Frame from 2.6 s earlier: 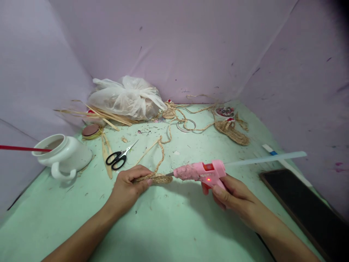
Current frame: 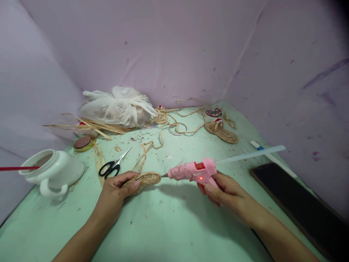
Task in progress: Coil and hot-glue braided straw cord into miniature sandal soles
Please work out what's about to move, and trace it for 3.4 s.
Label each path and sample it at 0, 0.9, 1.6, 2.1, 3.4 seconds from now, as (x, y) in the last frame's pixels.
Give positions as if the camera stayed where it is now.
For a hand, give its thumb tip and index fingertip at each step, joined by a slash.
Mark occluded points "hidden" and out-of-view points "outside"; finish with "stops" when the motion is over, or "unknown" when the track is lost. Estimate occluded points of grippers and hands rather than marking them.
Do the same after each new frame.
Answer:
pink hot glue gun: (195, 172) (193, 152) (169, 153) stops
coiled straw sandal sole: (145, 180) (144, 187) (145, 208) (137, 212) (140, 199)
braided straw cord: (144, 156) (144, 160) (154, 180) (153, 197) hidden
left hand: (142, 181)/(142, 177) (140, 187)/(142, 188) (142, 209)/(147, 211) (133, 216)/(140, 214) (137, 195)/(141, 195)
right hand: (202, 183)/(203, 193) (194, 154)/(196, 165) (162, 168)/(144, 167) (157, 190)/(156, 202) (165, 189)/(157, 194)

